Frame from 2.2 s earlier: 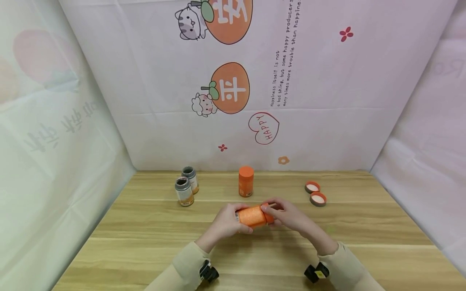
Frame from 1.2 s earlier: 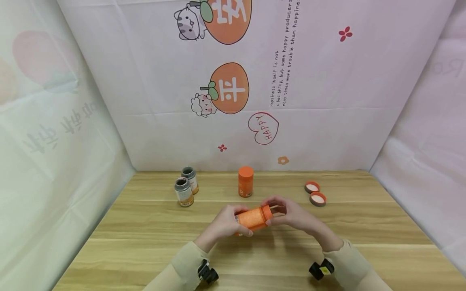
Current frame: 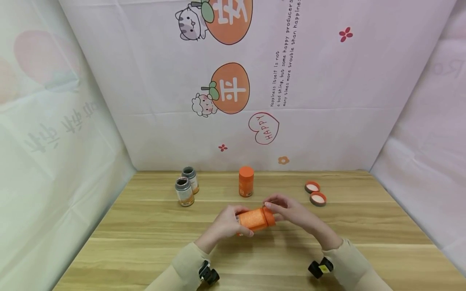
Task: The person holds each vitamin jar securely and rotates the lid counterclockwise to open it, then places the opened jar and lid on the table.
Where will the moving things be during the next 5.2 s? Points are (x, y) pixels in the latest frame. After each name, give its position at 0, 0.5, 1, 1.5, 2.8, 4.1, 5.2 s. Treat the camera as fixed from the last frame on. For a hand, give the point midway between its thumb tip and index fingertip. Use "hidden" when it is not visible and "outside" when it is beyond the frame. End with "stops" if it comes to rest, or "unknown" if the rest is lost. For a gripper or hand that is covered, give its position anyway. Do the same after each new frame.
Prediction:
right hand: (270, 205) (270, 209) (270, 209) (270, 215) (270, 208) (270, 214) (270, 207)

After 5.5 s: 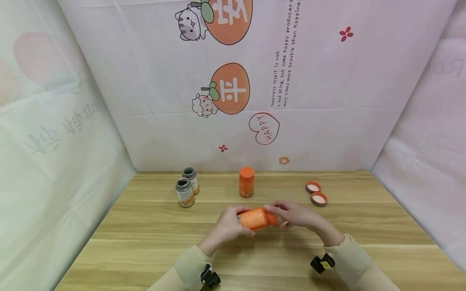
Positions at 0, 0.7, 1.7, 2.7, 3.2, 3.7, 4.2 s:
orange vitamin jar: (254, 220) (253, 220) (253, 219) (248, 215) (242, 213) (234, 214) (229, 213)
orange jar lid: (272, 217) (271, 216) (273, 213) (275, 215) (283, 214) (291, 211) (295, 214)
left hand: (259, 223) (258, 224) (257, 223) (255, 218) (248, 215) (241, 215) (237, 215)
right hand: (271, 208) (271, 212) (274, 214) (279, 213) (285, 213) (292, 210) (297, 212)

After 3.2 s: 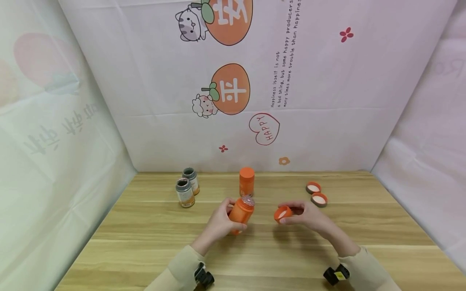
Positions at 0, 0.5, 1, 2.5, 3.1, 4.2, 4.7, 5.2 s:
orange vitamin jar: (242, 213) (235, 214) (230, 214) (209, 213) (201, 212) (190, 210) (185, 209) (182, 208)
orange jar lid: (283, 214) (291, 212) (296, 215) (314, 216) (319, 216) (324, 214) stops
left hand: (248, 216) (241, 216) (237, 215) (216, 212) (206, 211) (195, 210) (189, 208) (187, 207)
right hand: (285, 213) (292, 210) (297, 212) (314, 215) (321, 215) (328, 214) stops

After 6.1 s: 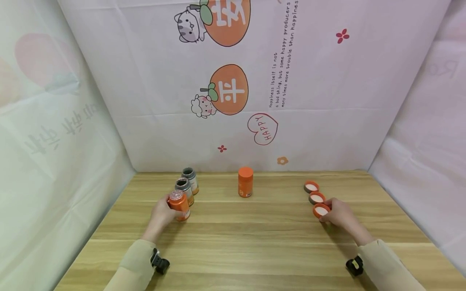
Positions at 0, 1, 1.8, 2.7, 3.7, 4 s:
left hand: (183, 205) (182, 211) (187, 223) (214, 214) (230, 196) (232, 193)
right hand: (328, 212) (332, 213) (334, 225) (312, 219) (296, 208) (293, 205)

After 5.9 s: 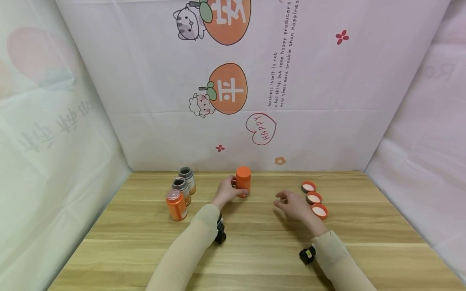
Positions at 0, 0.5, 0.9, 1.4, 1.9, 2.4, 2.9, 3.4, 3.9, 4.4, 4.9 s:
orange vitamin jar with white lettering: (243, 185) (243, 185) (241, 187) (240, 191) (242, 194) (243, 197) (246, 202) (247, 205) (249, 209) (249, 212) (251, 215)
orange jar lid: (243, 172) (243, 172) (241, 174) (243, 178) (248, 183) (253, 188) (257, 194) (261, 199) (262, 204) (264, 206) (265, 209)
left hand: (248, 185) (249, 185) (247, 188) (246, 191) (248, 196) (249, 200) (251, 205) (253, 209) (253, 213) (254, 215) (256, 218)
right hand: (280, 199) (279, 199) (278, 199) (277, 200) (274, 199) (272, 197) (270, 193) (267, 192) (263, 195) (260, 200) (262, 204)

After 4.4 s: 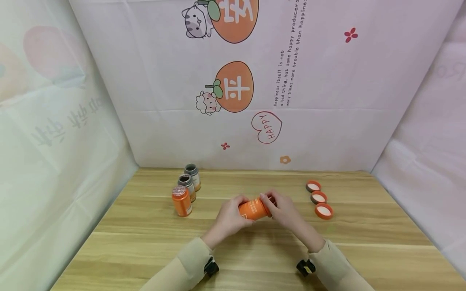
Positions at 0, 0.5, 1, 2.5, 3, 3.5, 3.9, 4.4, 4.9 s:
orange vitamin jar with white lettering: (253, 209) (255, 213) (255, 214) (252, 220) stops
orange jar lid: (269, 205) (270, 207) (270, 209) (266, 213) stops
left hand: (258, 213) (261, 216) (261, 218) (259, 224) stops
right hand: (265, 198) (267, 203) (266, 205) (264, 210) (264, 206) (267, 205) (267, 207) (267, 208) (267, 210)

